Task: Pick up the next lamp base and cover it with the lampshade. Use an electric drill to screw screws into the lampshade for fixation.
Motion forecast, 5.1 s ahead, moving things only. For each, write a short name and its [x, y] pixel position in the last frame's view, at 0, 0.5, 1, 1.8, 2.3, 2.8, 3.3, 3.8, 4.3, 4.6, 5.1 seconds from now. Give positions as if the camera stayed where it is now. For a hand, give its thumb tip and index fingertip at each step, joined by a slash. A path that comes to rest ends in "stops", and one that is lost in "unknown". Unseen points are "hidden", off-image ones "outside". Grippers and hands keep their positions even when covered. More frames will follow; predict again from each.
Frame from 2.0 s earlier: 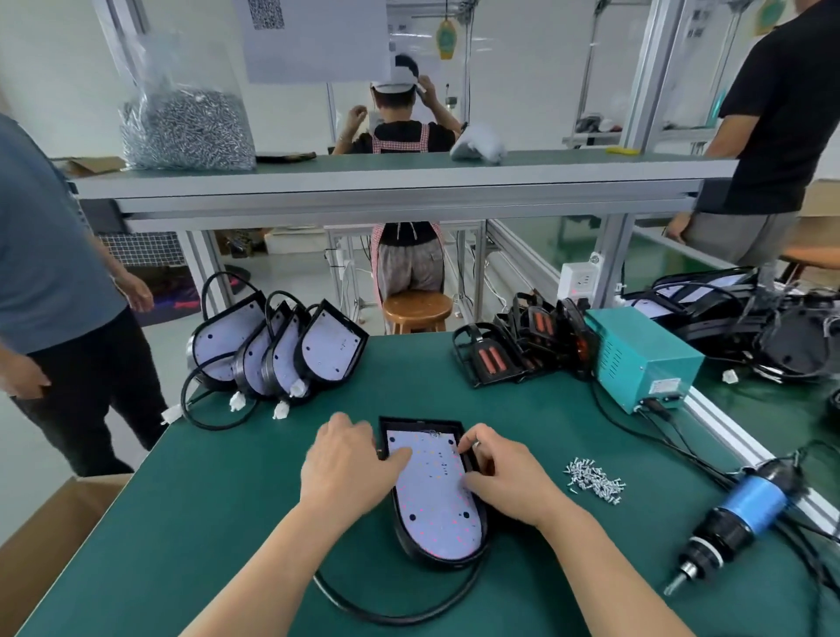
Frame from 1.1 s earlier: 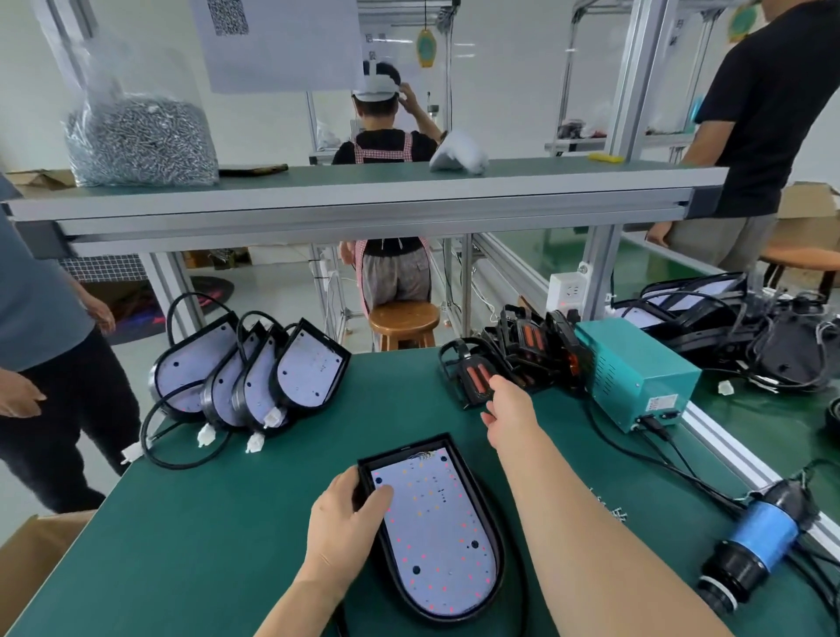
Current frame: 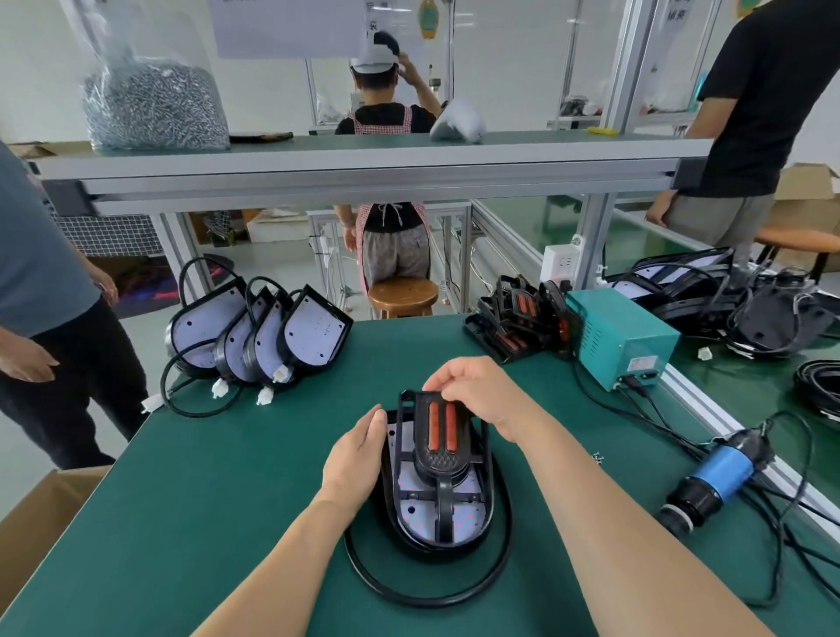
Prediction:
black lamp base with white LED panel and cable: [437, 486] [443, 487] [449, 498] stops
black lampshade frame with two orange stripes: [442, 462] [443, 475] [448, 486] [454, 482] stops
blue and black electric screwdriver: [717, 479] [717, 479] [717, 479] [712, 479] [704, 452] [684, 446] [675, 429] [673, 395] [665, 381] [667, 382] [665, 394]
small silver screw: hidden hidden hidden hidden hidden hidden [557, 445] [515, 444] [520, 438] [520, 439] [525, 445]
left hand: [379, 408]/[385, 404] [398, 416]/[397, 405] [411, 438]/[416, 435] [415, 417]/[407, 413] [517, 413]/[522, 418] [548, 457]/[549, 455] [543, 446]/[557, 447] [508, 441]/[517, 438] [515, 444]/[521, 435] [517, 445]/[522, 436] [519, 451]/[521, 444]
right hand: [450, 396]/[427, 391] [435, 404]/[413, 407] [445, 416]/[430, 414] [700, 454]/[762, 488] [667, 435]/[682, 451] [692, 402]/[650, 401] [663, 388]/[651, 392] [666, 350]/[668, 366] [666, 330]/[660, 346] [667, 334]/[662, 351] [666, 344]/[662, 359]

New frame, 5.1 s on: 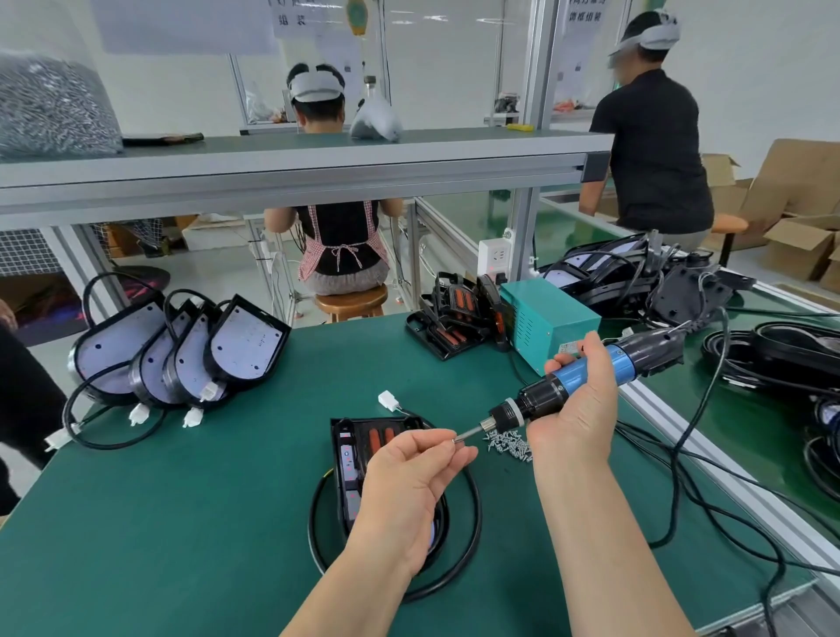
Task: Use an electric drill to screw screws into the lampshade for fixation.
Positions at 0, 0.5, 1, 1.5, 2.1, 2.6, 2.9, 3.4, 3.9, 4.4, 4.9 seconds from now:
blue and black electric screwdriver: [580, 377] [573, 386] [563, 372] [511, 326] [472, 323] [453, 322] [438, 320] [465, 327] [454, 324] [474, 328] [489, 304]
small silver screw: [455, 440] [453, 436] [440, 421] [423, 426] [415, 430] [414, 430] [411, 433] hidden hidden hidden hidden
left hand: [450, 447]/[452, 440] [441, 445]/[456, 436] [417, 436]/[402, 399] [398, 453]/[368, 451] [392, 453]/[362, 445] [393, 454]/[363, 443] [394, 453]/[363, 444] [392, 456]/[366, 442] [392, 454]/[364, 441] [395, 452]/[365, 442] [403, 453]/[371, 444]
right hand: [578, 330]/[578, 344] [565, 343]/[568, 357] [559, 329]/[560, 343] [489, 296]/[498, 304] [447, 301]/[458, 306] [421, 311]/[433, 310] [405, 323]/[419, 321] [432, 320]/[435, 303] [418, 326]/[423, 311] [444, 319]/[458, 313] [454, 294]/[469, 291]

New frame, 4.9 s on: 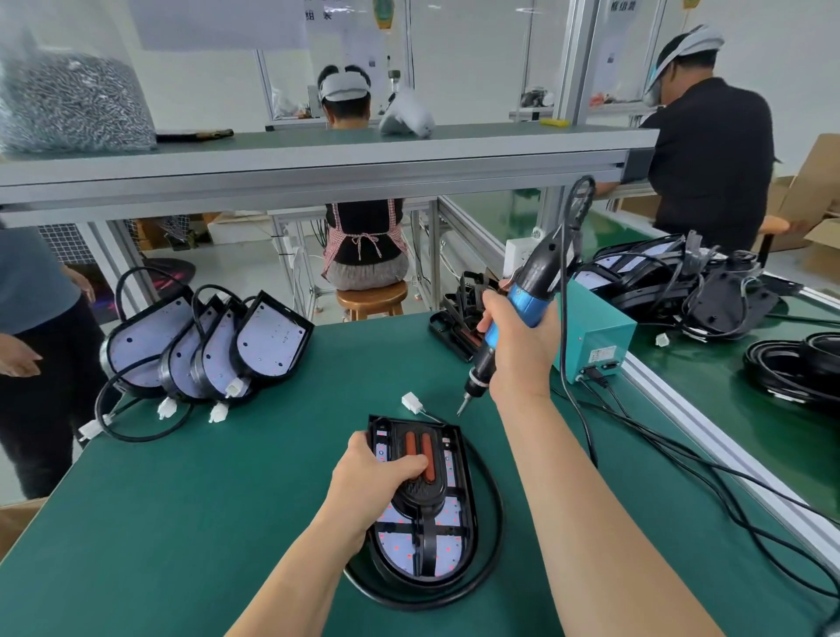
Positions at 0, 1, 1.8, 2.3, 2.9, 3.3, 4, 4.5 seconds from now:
blue and black electric screwdriver: [522, 309] [611, 395] [635, 415] [655, 423] [635, 400] [619, 390] [585, 397] [583, 407]
small silver screw: hidden hidden hidden hidden [515, 465] [486, 464] [455, 483] [438, 480]
left hand: [428, 459]/[395, 448] [516, 441]/[514, 444] [536, 411]/[514, 436] [511, 442]/[496, 443] [514, 458]/[504, 440] [480, 474]/[473, 449] [444, 492]/[440, 468] [426, 484]/[430, 476]
right hand: [486, 297]/[501, 294] [600, 350]/[608, 365] [652, 371]/[637, 383] [681, 384]/[654, 390] [646, 354]/[636, 369] [625, 340]/[611, 356] [581, 344]/[574, 360] [572, 358]/[573, 368]

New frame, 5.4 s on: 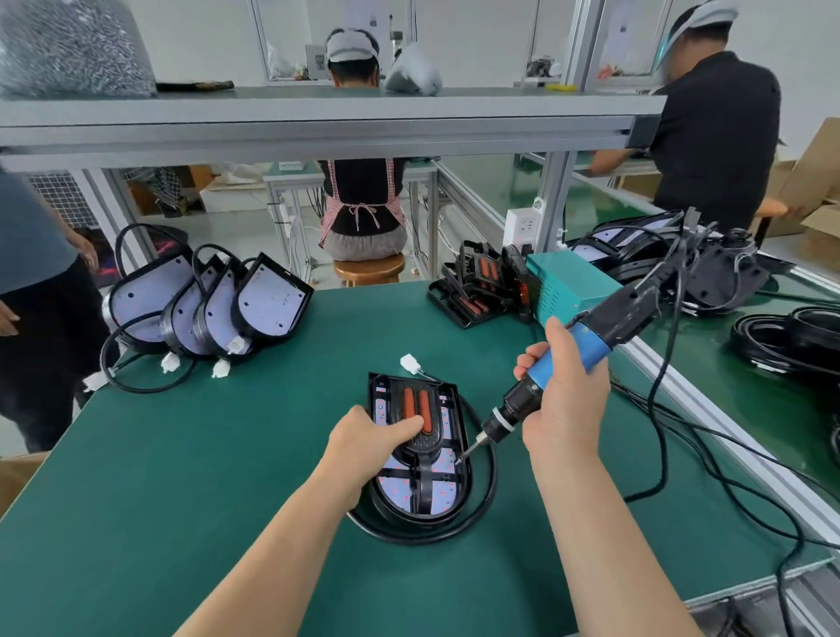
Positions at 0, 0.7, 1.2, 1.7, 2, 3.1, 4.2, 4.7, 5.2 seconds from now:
blue and black electric screwdriver: [568, 357] [532, 348] [502, 341] [491, 350] [507, 341] [624, 393] [627, 389] [616, 354] [605, 357]
small silver screw: [458, 461] [452, 464] [448, 471] [445, 476] hidden hidden hidden hidden hidden
small silver screw: hidden hidden hidden hidden hidden hidden [510, 399] [499, 414] [483, 422]
left hand: [428, 416]/[396, 424] [429, 422]/[403, 422] [424, 424]/[400, 422] [425, 424]/[403, 422] [428, 424]/[405, 422] [496, 389]/[499, 389] [501, 400]/[504, 382] [494, 414]/[497, 390] [477, 422]/[481, 401]
right hand: [546, 323]/[553, 332] [500, 323]/[512, 330] [459, 335]/[474, 333] [449, 350]/[449, 333] [470, 333]/[469, 319] [646, 354]/[605, 360] [656, 352]/[621, 361] [640, 308]/[621, 325] [618, 308]/[603, 325]

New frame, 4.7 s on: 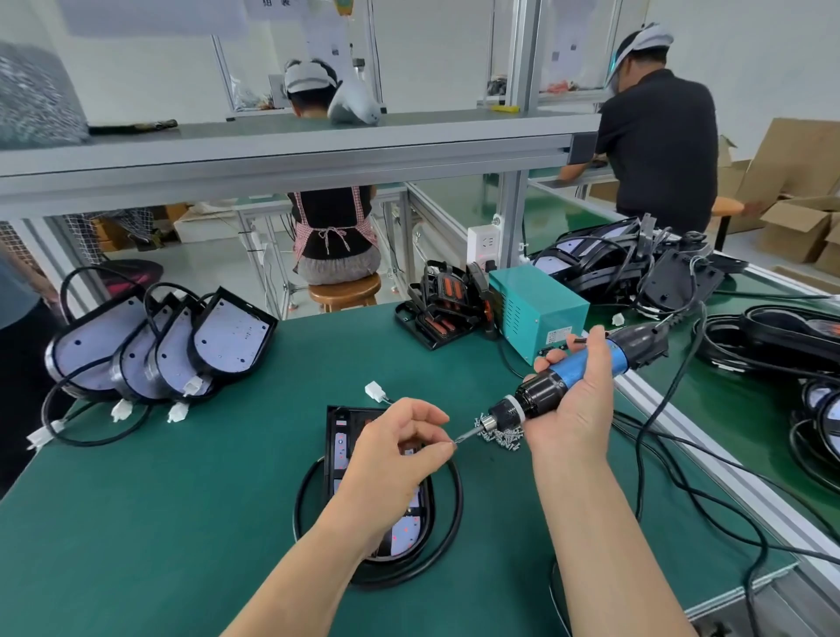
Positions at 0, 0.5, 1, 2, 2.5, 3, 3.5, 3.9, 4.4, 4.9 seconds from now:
blue and black electric screwdriver: [570, 370] [558, 375] [527, 370] [422, 305] [413, 306] [400, 304] [371, 305] [386, 307] [505, 326] [599, 399]
small silver screw: [454, 443] [438, 453] [403, 451] [352, 419] [346, 424] [345, 422] [339, 423] hidden hidden hidden
left hand: [451, 442]/[450, 419] [433, 453]/[434, 431] [395, 456]/[402, 429] [377, 441]/[366, 456] [376, 441]/[368, 452] [375, 440]/[366, 452] [375, 443]/[363, 456] [376, 442]/[369, 451] [375, 442]/[369, 448] [376, 406]/[346, 401]
right hand: [587, 323]/[572, 341] [565, 326]/[554, 343] [523, 325]/[521, 339] [400, 277]/[411, 284] [389, 282]/[398, 290] [372, 286]/[385, 292] [334, 303]/[350, 307] [353, 291]/[362, 285] [492, 290]/[489, 302] [608, 361]/[582, 369]

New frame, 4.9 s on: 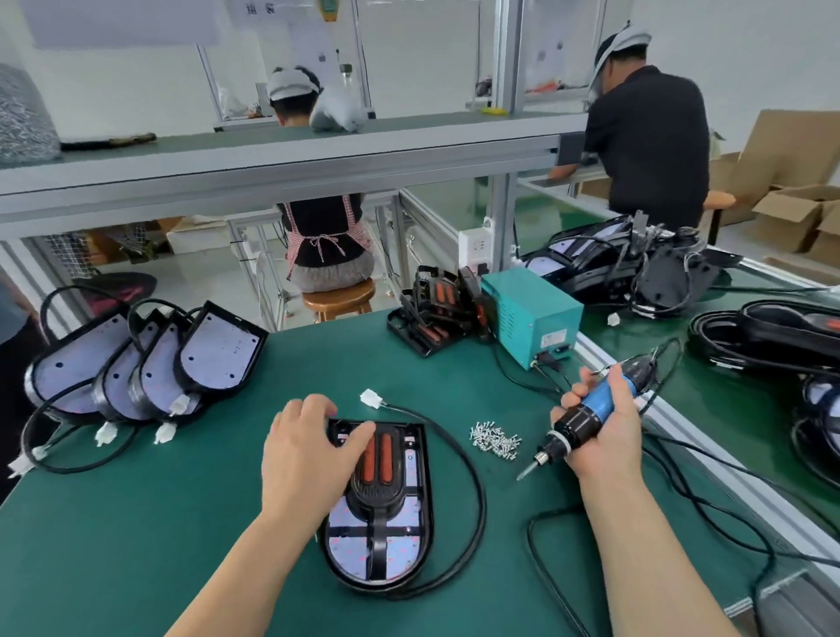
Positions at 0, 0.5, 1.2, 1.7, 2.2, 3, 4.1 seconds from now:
blue and black electric screwdriver: [597, 405] [602, 405] [597, 407] [560, 378] [521, 376] [494, 379] [502, 384]
small silver screw: hidden hidden [468, 413] [420, 442] [392, 460] [360, 472] [379, 474]
left hand: [368, 420]/[337, 416] [470, 422]/[460, 421] [457, 416]/[469, 415] [402, 442]/[413, 437] [378, 464]/[379, 461] [358, 473]/[365, 474] [371, 483]/[380, 467]
right hand: [605, 365]/[578, 374] [612, 363]/[581, 374] [607, 364]/[581, 374] [569, 330]/[553, 346] [528, 324]/[515, 342] [492, 329]/[485, 345] [498, 338]/[492, 354]

